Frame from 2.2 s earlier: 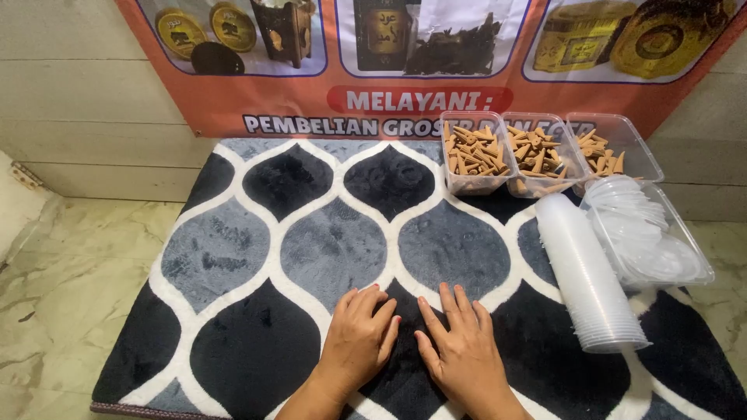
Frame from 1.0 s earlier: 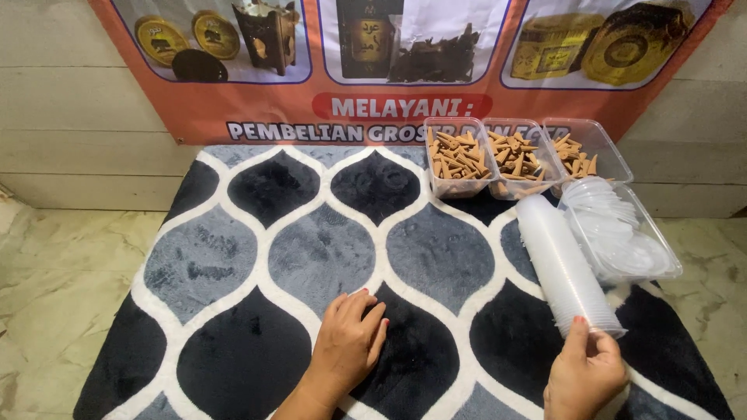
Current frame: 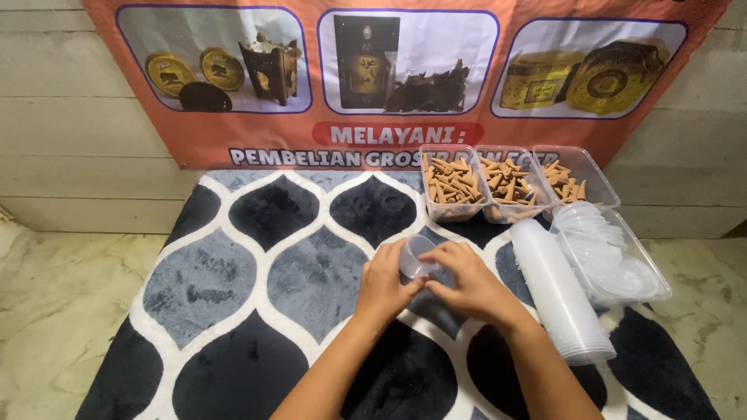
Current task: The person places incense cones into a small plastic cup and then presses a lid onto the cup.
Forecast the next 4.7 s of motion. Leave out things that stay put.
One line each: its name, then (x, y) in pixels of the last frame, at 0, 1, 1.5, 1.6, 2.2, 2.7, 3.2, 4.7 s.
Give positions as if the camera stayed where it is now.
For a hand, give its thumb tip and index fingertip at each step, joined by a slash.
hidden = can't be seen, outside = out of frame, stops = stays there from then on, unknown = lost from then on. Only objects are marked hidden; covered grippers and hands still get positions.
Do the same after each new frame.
clear tub full of incense cones: (453, 183) (450, 204) (450, 197) stops
brown incense cone: hidden hidden hidden hidden (454, 215) (403, 251) stops
right hand: (428, 286)/(421, 263) (471, 214)/(463, 214) (463, 220)/(464, 219) (462, 220)/(463, 218) (447, 226)/(442, 222) (413, 254)/(411, 256) (479, 220)/(460, 225) (447, 219)/(436, 232)

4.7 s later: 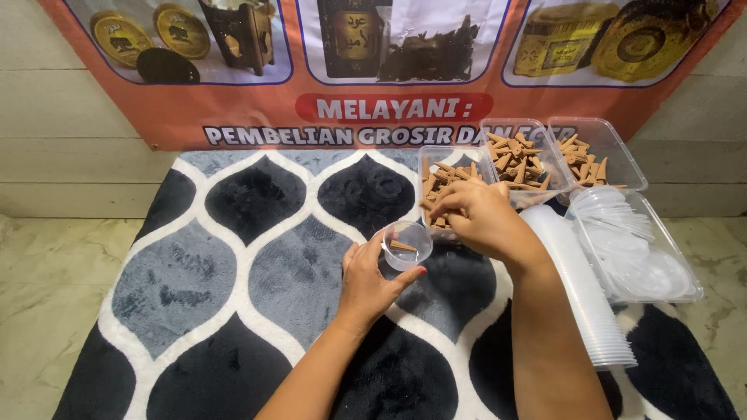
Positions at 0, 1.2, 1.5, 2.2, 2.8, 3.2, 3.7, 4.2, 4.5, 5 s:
brown incense cone: (438, 218) (399, 253) (400, 253) (400, 253) (398, 250) (398, 250) hidden hidden hidden hidden
brown incense cone: hidden hidden hidden hidden hidden (447, 218) (397, 248) stops
right hand: (450, 211)/(437, 225) (462, 209)/(443, 218) (456, 217)/(451, 226) (463, 217)/(459, 230) (462, 218)/(457, 231) (460, 212)/(454, 225) (417, 246)/(411, 262) (417, 246)/(409, 260) (464, 203)/(446, 208) (459, 213)/(445, 224)

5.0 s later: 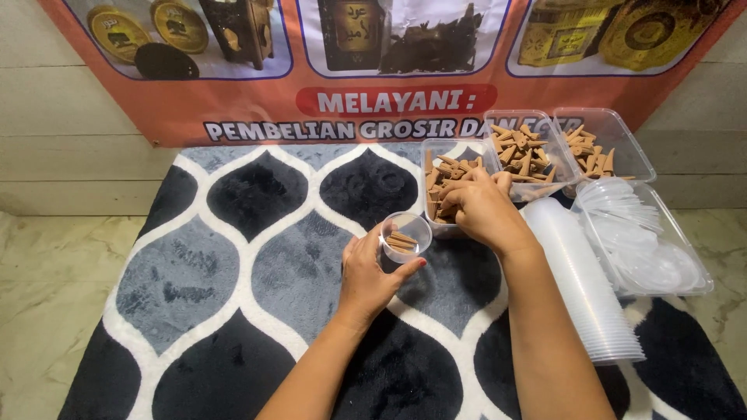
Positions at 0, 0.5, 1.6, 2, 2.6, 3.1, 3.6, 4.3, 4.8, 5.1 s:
right hand: (462, 207)/(448, 219) (454, 208)/(442, 222) (480, 205)/(476, 216) (478, 202)/(475, 210) (477, 207)/(468, 216) (472, 205)/(467, 214) (471, 204)/(466, 213) (413, 237)/(407, 255) (426, 224)/(417, 240) (479, 202)/(468, 213)

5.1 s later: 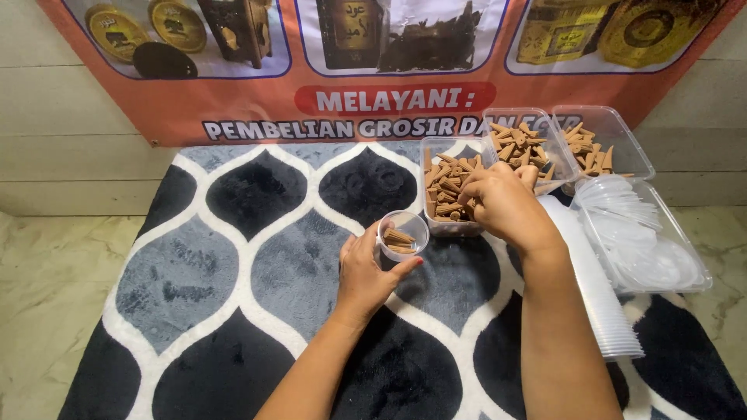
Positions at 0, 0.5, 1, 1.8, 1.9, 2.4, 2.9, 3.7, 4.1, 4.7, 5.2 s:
round clear plastic lid: hidden hidden hidden hidden hidden hidden (611, 191) (628, 186) (510, 186) (402, 231) (393, 239)
left hand: (420, 263)/(386, 220) (420, 262)/(386, 220) (420, 263)/(386, 221) (418, 263)/(387, 222) (416, 262)/(386, 222) (419, 263)/(386, 221) (418, 262)/(391, 223) (417, 262)/(388, 222) (423, 263)/(389, 214) (414, 260)/(388, 213) (379, 237)/(386, 220)
right hand: (477, 201)/(467, 212) (465, 212)/(458, 222) (460, 200)/(453, 213) (399, 236)/(396, 242) (402, 236)/(399, 245) (502, 185)/(490, 180) (642, 218)/(621, 188) (668, 182)/(654, 179) (525, 185)/(517, 173) (424, 223)/(412, 210) (411, 228)/(399, 215)

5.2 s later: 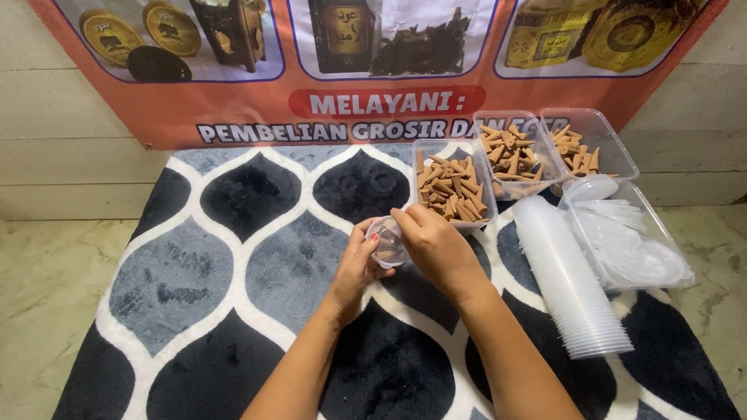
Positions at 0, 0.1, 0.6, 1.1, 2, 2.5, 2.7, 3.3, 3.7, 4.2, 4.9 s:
small clear plastic cup: (388, 244) (386, 245) (369, 234) (369, 236) (370, 239) (375, 228) (375, 228) (379, 235) (377, 230) (362, 236) (375, 226)
round clear plastic lid: (386, 239) (385, 240) (369, 230) (369, 232) (370, 234) (375, 223) (375, 224) (379, 232) (377, 227) (362, 234) (375, 223)
left hand: (373, 237)/(380, 221) (372, 234)/(379, 224) (355, 226)/(355, 211) (360, 229)/(357, 214) (364, 228)/(362, 214) (370, 228)/(356, 213) (370, 228)/(356, 211) (378, 235)/(363, 211) (381, 235)/(360, 217) (350, 224)/(354, 213) (367, 235)/(351, 225)
right hand: (404, 228)/(392, 215) (400, 228)/(387, 215) (373, 226)/(370, 210) (374, 227)/(372, 216) (374, 230)/(376, 226) (381, 219)/(384, 216) (383, 222)/(391, 216) (390, 213)/(381, 202) (395, 214)/(390, 205) (371, 236)/(377, 215) (378, 224)/(392, 215)

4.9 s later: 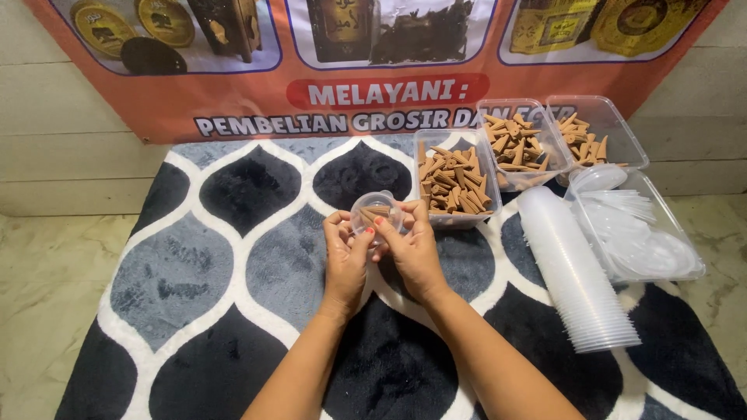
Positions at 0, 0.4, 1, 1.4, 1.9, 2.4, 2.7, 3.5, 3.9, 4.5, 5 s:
left hand: (368, 228)/(352, 218) (353, 220)/(351, 213) (373, 231)/(353, 216) (365, 229)/(354, 213) (366, 225)/(354, 209) (361, 226)/(359, 211) (363, 225)/(353, 207) (360, 223)/(357, 207) (363, 229)/(355, 211) (377, 233)/(356, 213) (368, 229)/(353, 209)
right hand: (378, 218)/(393, 208) (375, 221)/(391, 217) (380, 217)/(390, 212) (380, 217)/(391, 215) (378, 219)/(383, 204) (374, 224)/(390, 217) (376, 220)/(384, 209) (379, 219)/(382, 206) (380, 221)/(391, 219) (379, 217)/(385, 213) (381, 217)/(389, 224)

